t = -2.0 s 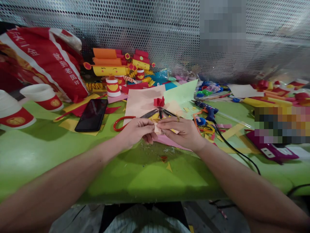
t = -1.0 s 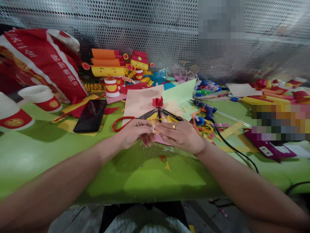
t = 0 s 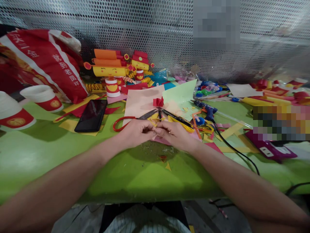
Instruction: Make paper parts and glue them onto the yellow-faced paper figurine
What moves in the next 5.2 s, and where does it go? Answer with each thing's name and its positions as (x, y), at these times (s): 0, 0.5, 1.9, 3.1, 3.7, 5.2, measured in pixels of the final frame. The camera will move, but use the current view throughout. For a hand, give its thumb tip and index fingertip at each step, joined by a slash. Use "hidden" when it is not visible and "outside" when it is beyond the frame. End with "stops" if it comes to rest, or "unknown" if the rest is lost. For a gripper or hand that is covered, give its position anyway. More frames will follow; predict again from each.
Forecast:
small folded peach paper piece: (155, 128) (157, 125) (155, 127) (155, 127) (156, 128) (159, 119)
left hand: (155, 134)/(153, 138) (159, 128)/(156, 133) (155, 134)/(157, 134) (157, 132)/(155, 137) (154, 128)/(155, 130) (158, 124)/(154, 127)
right hand: (154, 129)/(155, 134) (158, 123)/(158, 132) (154, 127)/(154, 131) (156, 126)/(159, 135) (162, 116)/(157, 128) (157, 126)/(160, 126)

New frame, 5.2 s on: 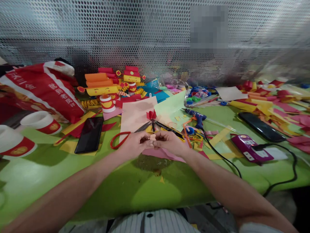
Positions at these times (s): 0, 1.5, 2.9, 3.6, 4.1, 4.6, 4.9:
small folded peach paper piece: (153, 137) (167, 123) (167, 126) (170, 122) (164, 125) stops
scissors with red and yellow handles: (132, 135) hidden (146, 141) (147, 141) (139, 135) (142, 137) (143, 138)
right hand: (150, 146)/(154, 143) (166, 125)/(167, 125) (163, 133)/(162, 132) (164, 131)/(163, 129) (161, 130)/(162, 128) stops

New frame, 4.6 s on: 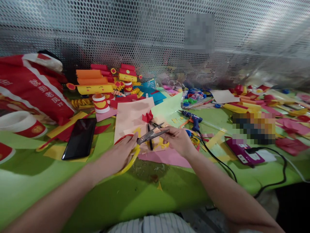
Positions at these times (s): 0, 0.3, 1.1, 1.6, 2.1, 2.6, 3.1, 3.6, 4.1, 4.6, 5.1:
small folded peach paper piece: (163, 131) (164, 131) (164, 132) (163, 132) (164, 131) (163, 131) (163, 131) (162, 130) (159, 131) (156, 136) (148, 136)
scissors with red and yellow handles: (139, 141) (139, 142) (140, 143) (140, 144) (140, 142) (140, 143) (140, 144) (139, 140) (119, 133) stops
left hand: (130, 151)/(138, 135) (132, 151)/(139, 135) (133, 152)/(140, 138) (134, 152)/(141, 139) (132, 152)/(139, 136) (133, 152)/(139, 139) (134, 152)/(141, 140) (129, 150)/(138, 135) (122, 136)/(121, 128) (159, 138)/(160, 134) (150, 136)/(151, 134)
right hand: (158, 136)/(157, 133) (158, 135)/(158, 133) (158, 135)/(159, 136) (158, 136)/(158, 136) (161, 134)/(158, 134) (159, 134)/(158, 135) (160, 134)/(159, 135) (161, 131)/(160, 131) (161, 134)/(156, 133) (159, 140)/(153, 139) (150, 144)/(149, 128)

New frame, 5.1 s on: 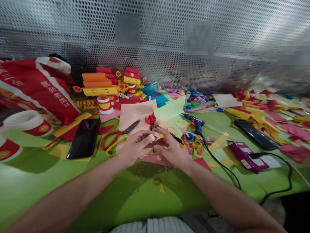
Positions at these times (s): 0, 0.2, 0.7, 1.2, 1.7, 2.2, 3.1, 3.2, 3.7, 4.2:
small folded peach paper piece: (152, 137) (151, 137) (148, 133) (153, 139) (155, 139) (155, 140) (157, 141) stops
left hand: (154, 137)/(154, 135) (152, 136)/(152, 134) (152, 136)/(150, 132) (156, 143)/(155, 137) (157, 145)/(155, 137) (158, 143)/(156, 138) (157, 143)/(155, 139) (157, 143)/(155, 139) (157, 146)/(155, 139) (158, 145)/(155, 140)
right hand: (154, 146)/(153, 130) (151, 147)/(148, 140) (161, 135)/(158, 130) (155, 143)/(154, 139) (157, 142)/(156, 140) (157, 144)/(156, 141) (155, 145)/(155, 141) (155, 144)/(155, 141) (154, 145)/(153, 142) (153, 146)/(152, 143)

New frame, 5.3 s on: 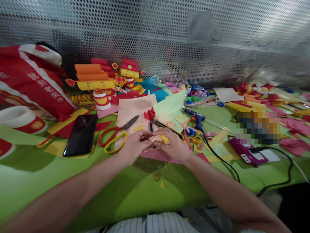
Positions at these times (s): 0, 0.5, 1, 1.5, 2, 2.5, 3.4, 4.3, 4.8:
small folded peach paper piece: (155, 138) (155, 137) (152, 134) (140, 130) stops
blue hot glue gun: (196, 116) (196, 116) (196, 116) (196, 116) (207, 115) (199, 108) (164, 130) stops
left hand: (157, 141)/(153, 136) (156, 140)/(154, 135) (156, 136)/(153, 133) (145, 132)/(141, 129) (145, 131)/(141, 128) (142, 130)/(140, 127) (136, 128)/(134, 128) (140, 129)/(136, 129) (140, 128)/(136, 128)
right hand: (154, 142)/(152, 137) (154, 140)/(152, 136) (158, 136)/(155, 130) (194, 119)/(200, 119) (201, 115)/(204, 115) (191, 115)/(189, 115) (162, 139)/(163, 138) (162, 140)/(160, 135) (162, 140)/(161, 135)

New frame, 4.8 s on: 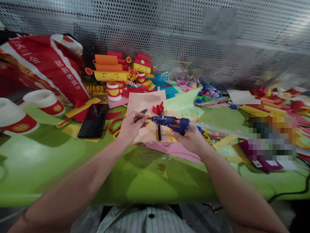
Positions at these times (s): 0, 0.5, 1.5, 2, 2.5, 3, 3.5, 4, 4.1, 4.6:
small folded peach paper piece: (147, 118) (147, 118) (147, 119) (146, 119) (146, 116) (148, 119) (153, 123) (155, 124) (156, 125) (158, 131)
blue hot glue gun: (172, 122) (173, 122) (171, 123) (171, 123) (199, 107) (209, 109) (207, 112) (204, 114) stops
left hand: (148, 118)/(144, 118) (146, 118)/(145, 118) (148, 119)/(145, 118) (147, 120)/(145, 118) (147, 118)/(144, 117) (150, 120)/(147, 119) (153, 125)/(151, 123) (155, 128)/(152, 124) (156, 129)/(153, 125) (158, 134)/(157, 128)
right hand: (169, 131)/(167, 128) (169, 130)/(171, 131) (168, 132)/(169, 129) (169, 132)/(170, 129) (186, 114)/(184, 118) (202, 108)/(206, 115) (206, 112)/(206, 116) (201, 111)/(205, 113) (188, 113)/(188, 115) (158, 131)/(160, 130)

